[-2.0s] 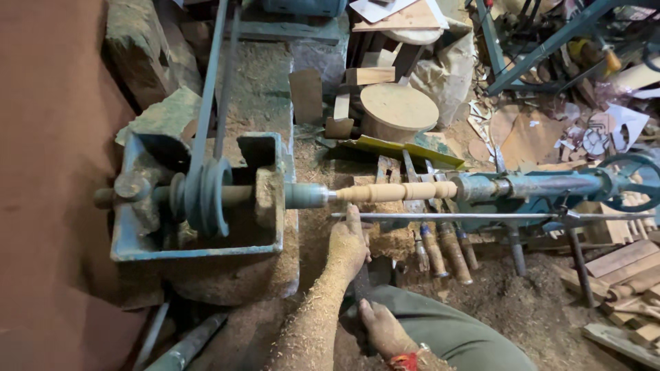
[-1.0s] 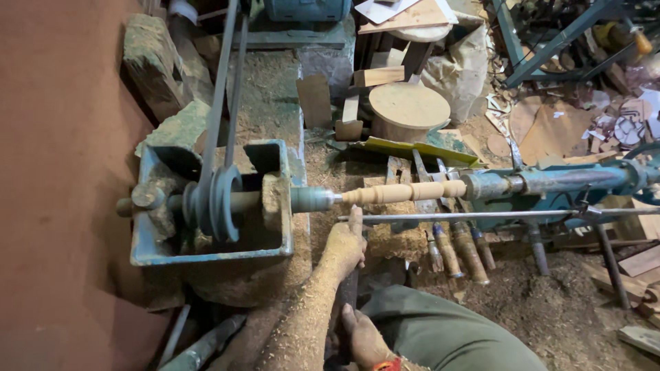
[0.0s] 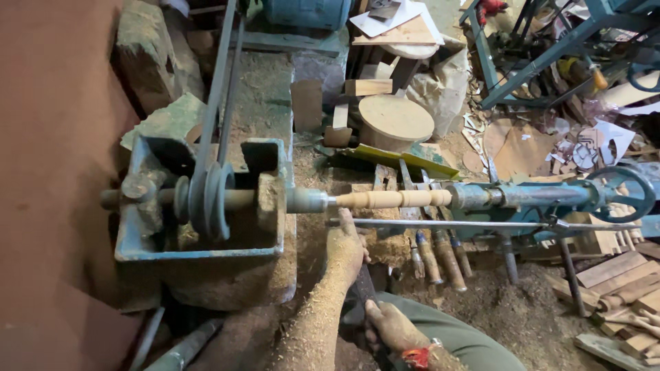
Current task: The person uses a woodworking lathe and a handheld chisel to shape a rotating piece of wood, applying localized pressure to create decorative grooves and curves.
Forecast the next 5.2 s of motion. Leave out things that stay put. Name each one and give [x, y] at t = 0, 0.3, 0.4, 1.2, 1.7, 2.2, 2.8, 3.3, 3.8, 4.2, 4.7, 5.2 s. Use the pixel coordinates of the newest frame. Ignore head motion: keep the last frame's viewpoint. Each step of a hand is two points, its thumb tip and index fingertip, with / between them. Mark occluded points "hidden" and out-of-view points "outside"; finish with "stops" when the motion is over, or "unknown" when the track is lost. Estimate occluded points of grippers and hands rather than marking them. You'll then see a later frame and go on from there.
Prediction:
long dark metal chisel: [364, 282] [355, 286] [352, 288] [354, 286] [359, 283] [347, 287] [359, 286] [367, 282] [351, 286] [344, 288] [372, 283] [355, 286]
left hand: [345, 210]/[362, 239] [353, 210]/[367, 236] [356, 211]/[366, 238] [351, 210]/[362, 243] [345, 208]/[363, 236] [370, 212]/[370, 242] [357, 212]/[369, 237] [356, 209]/[372, 232] [360, 210]/[364, 241] [368, 212]/[366, 246] [359, 210]/[373, 243] [361, 209]/[368, 243]
right hand: [366, 301]/[370, 327] [353, 309]/[344, 319] [348, 310]/[337, 319] [352, 307]/[347, 328] [360, 306]/[359, 323] [338, 309]/[322, 321] [356, 311]/[355, 326] [367, 304]/[364, 324] [345, 309]/[337, 320] [333, 308]/[317, 319] [372, 305]/[372, 330] [349, 313]/[348, 312]

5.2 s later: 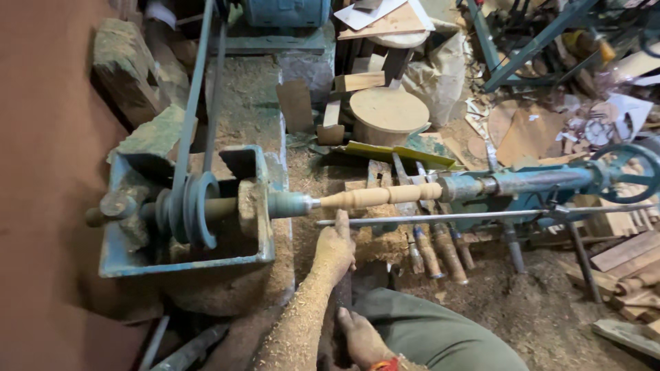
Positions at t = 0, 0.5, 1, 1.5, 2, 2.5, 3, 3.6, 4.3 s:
long dark metal chisel: [344, 289] [333, 288] [353, 285] [346, 287] [341, 285] [359, 285] [345, 287] [352, 282] [360, 281]
left hand: [342, 211]/[352, 245] [352, 213]/[349, 244] [341, 210]/[355, 246] [343, 211]/[354, 241] [342, 210]/[352, 240] [337, 211]/[357, 238] [340, 210]/[356, 240] [336, 210]/[354, 236] [337, 208]/[358, 233]
right hand: [343, 315]/[343, 314] [326, 308]/[313, 314] [354, 307]/[352, 329] [345, 310]/[342, 321] [339, 308]/[332, 326] [362, 306]/[359, 329] [345, 308]/[340, 320] [353, 303]/[354, 324] [362, 304]/[361, 328]

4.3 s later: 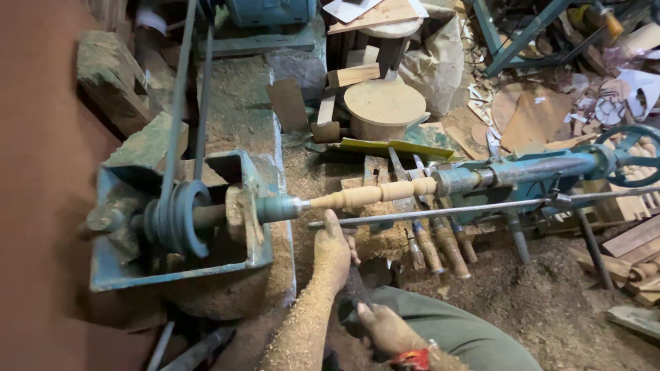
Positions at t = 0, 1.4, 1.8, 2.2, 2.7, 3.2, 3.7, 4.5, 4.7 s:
long dark metal chisel: [356, 284] [354, 284] [333, 290] [329, 290] [347, 287] [329, 291] [347, 288] [330, 290] [332, 290]
left hand: [328, 212]/[352, 236] [323, 213]/[349, 236] [341, 212]/[347, 246] [343, 213]/[345, 249] [333, 211]/[347, 243] [348, 214]/[348, 251] [338, 210]/[349, 248] [348, 214]/[348, 250] [346, 213]/[347, 250]
right hand: [360, 307]/[360, 331] [359, 305]/[361, 328] [328, 314]/[317, 316] [324, 311]/[307, 318] [348, 311]/[351, 325] [320, 317]/[314, 311] [347, 310]/[344, 327] [324, 310]/[310, 312] [327, 311]/[315, 315]

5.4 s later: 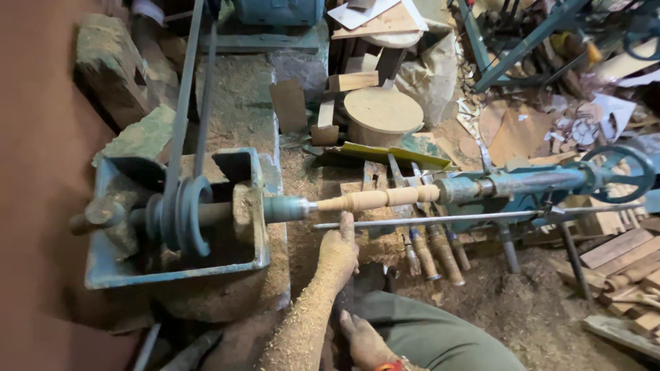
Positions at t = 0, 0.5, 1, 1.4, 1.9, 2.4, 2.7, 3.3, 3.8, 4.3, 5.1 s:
long dark metal chisel: [346, 292] [332, 292] [338, 292] [355, 287] [347, 288] [331, 290] [331, 290] [338, 290] [359, 284] [341, 291] [330, 291]
right hand: [342, 313]/[343, 318] [325, 311]/[305, 311] [333, 312]/[315, 316] [355, 310]/[356, 324] [341, 312]/[336, 322] [319, 309]/[300, 318] [318, 309]/[299, 316] [329, 312]/[312, 318] [360, 306]/[359, 333] [335, 314]/[326, 325] [320, 313]/[311, 323]

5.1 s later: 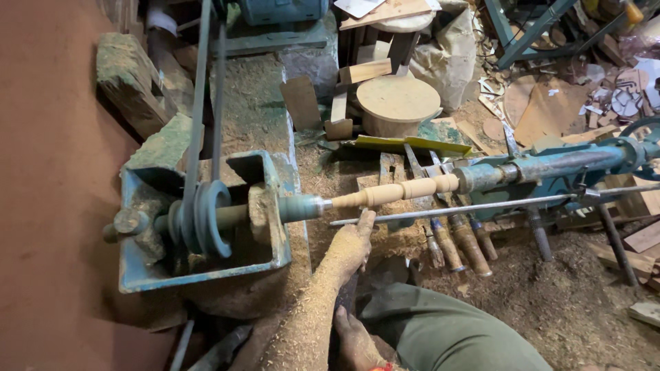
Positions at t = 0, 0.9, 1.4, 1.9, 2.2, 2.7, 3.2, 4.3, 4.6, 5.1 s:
long dark metal chisel: [349, 290] [376, 281] [361, 285] [350, 286] [349, 286] [369, 284] [383, 275] [384, 274] [383, 272] [358, 284]
left hand: [370, 213]/[368, 249] [353, 207]/[372, 243] [364, 208]/[377, 236] [366, 208]/[367, 243] [367, 209]/[365, 245] [357, 208]/[370, 241] [350, 206]/[374, 233] [348, 205]/[374, 231] [345, 205]/[373, 232] [360, 208]/[373, 235]
right hand: [340, 310]/[332, 320] [380, 301]/[379, 327] [359, 307]/[357, 313] [345, 305]/[334, 314] [344, 305]/[331, 314] [372, 306]/[374, 317] [389, 293]/[394, 314] [390, 291]/[397, 316] [391, 292]/[396, 314] [355, 306]/[348, 312]

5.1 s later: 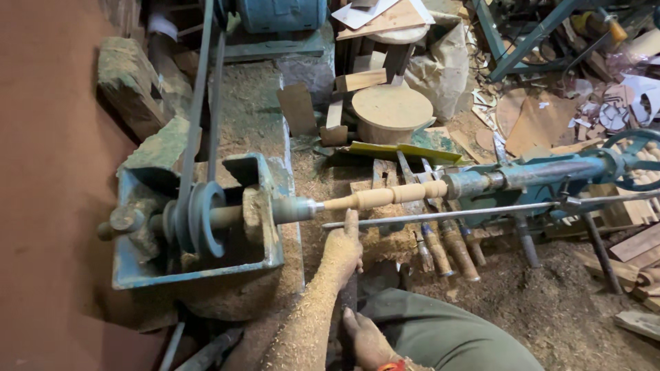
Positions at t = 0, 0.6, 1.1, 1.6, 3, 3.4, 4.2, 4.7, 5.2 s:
long dark metal chisel: [350, 289] [336, 291] [338, 291] [360, 286] [344, 289] [335, 291] [335, 292] [357, 292] [364, 290]
left hand: [352, 212]/[365, 239] [354, 214]/[358, 246] [355, 214]/[355, 249] [346, 211]/[360, 245] [351, 212]/[358, 245] [352, 213]/[358, 243] [358, 220]/[359, 248] [365, 221]/[369, 244] [360, 215]/[371, 242]
right hand: [347, 311]/[340, 317] [327, 317]/[323, 308] [331, 310]/[317, 313] [363, 307]/[361, 322] [341, 311]/[330, 319] [330, 310]/[316, 310] [321, 316]/[313, 310] [356, 312]/[342, 319] [366, 311]/[359, 325]

